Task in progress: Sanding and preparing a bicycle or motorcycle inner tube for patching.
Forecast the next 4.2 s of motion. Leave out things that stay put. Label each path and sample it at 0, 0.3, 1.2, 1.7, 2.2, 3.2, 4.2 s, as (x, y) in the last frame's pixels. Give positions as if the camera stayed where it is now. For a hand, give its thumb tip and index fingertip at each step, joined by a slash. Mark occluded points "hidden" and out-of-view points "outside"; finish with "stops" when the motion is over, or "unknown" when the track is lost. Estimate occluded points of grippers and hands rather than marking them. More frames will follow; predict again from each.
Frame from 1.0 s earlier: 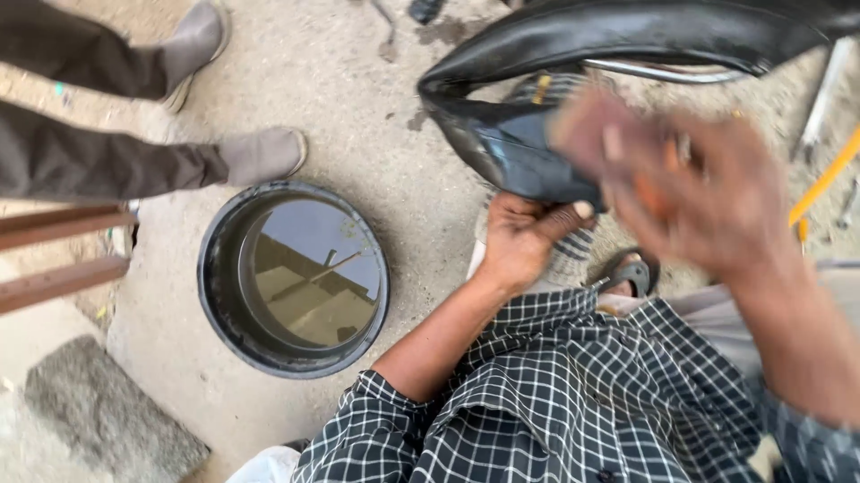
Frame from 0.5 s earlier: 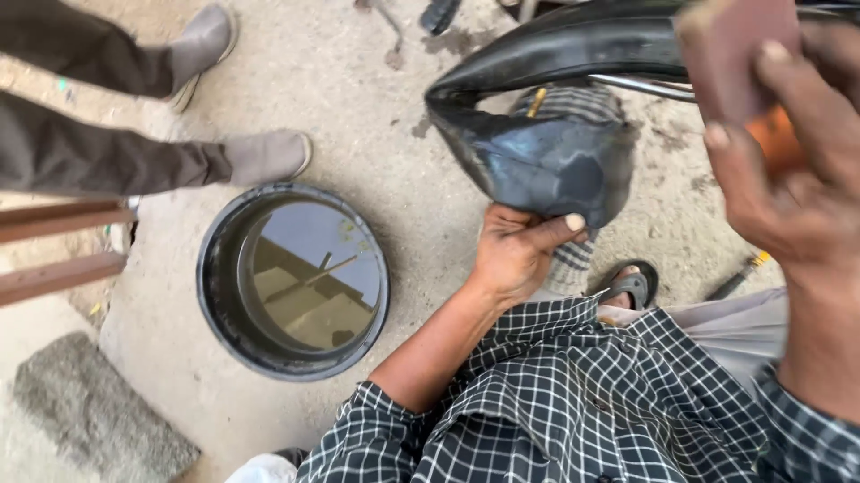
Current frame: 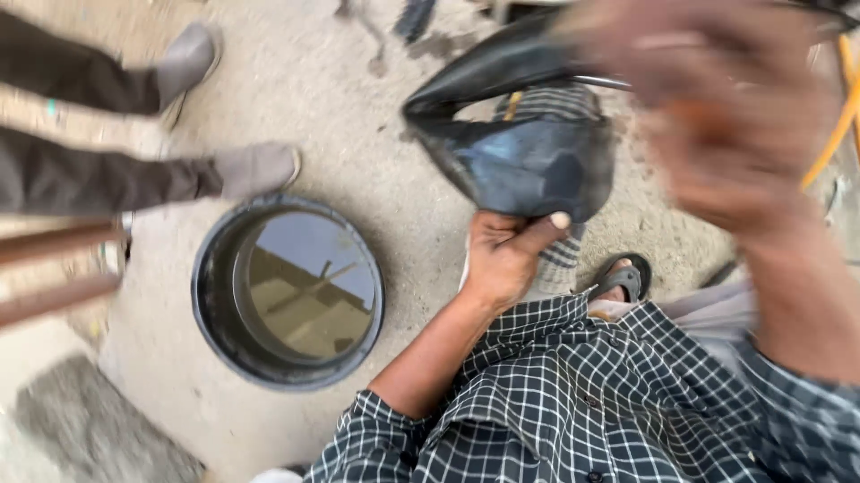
sanding block with orange handle: (645, 60) (568, 110) (541, 121) (583, 96) (633, 105) (624, 177) (623, 69)
black rubber inner tube: (521, 150) (503, 159) (498, 171) (503, 147) (518, 138) (520, 141) (525, 151)
left hand: (573, 223)/(573, 218) (573, 223)/(576, 215) (560, 210)/(564, 204) (574, 206)/(580, 204) (575, 202)/(579, 205) (582, 199)/(584, 209) (581, 211)/(583, 207)
right hand: (598, 142)/(608, 104) (590, 174)/(588, 138) (578, 180)/(590, 140) (588, 172)/(604, 126) (625, 179)/(635, 141) (637, 192)/(642, 158) (640, 136)/(665, 96)

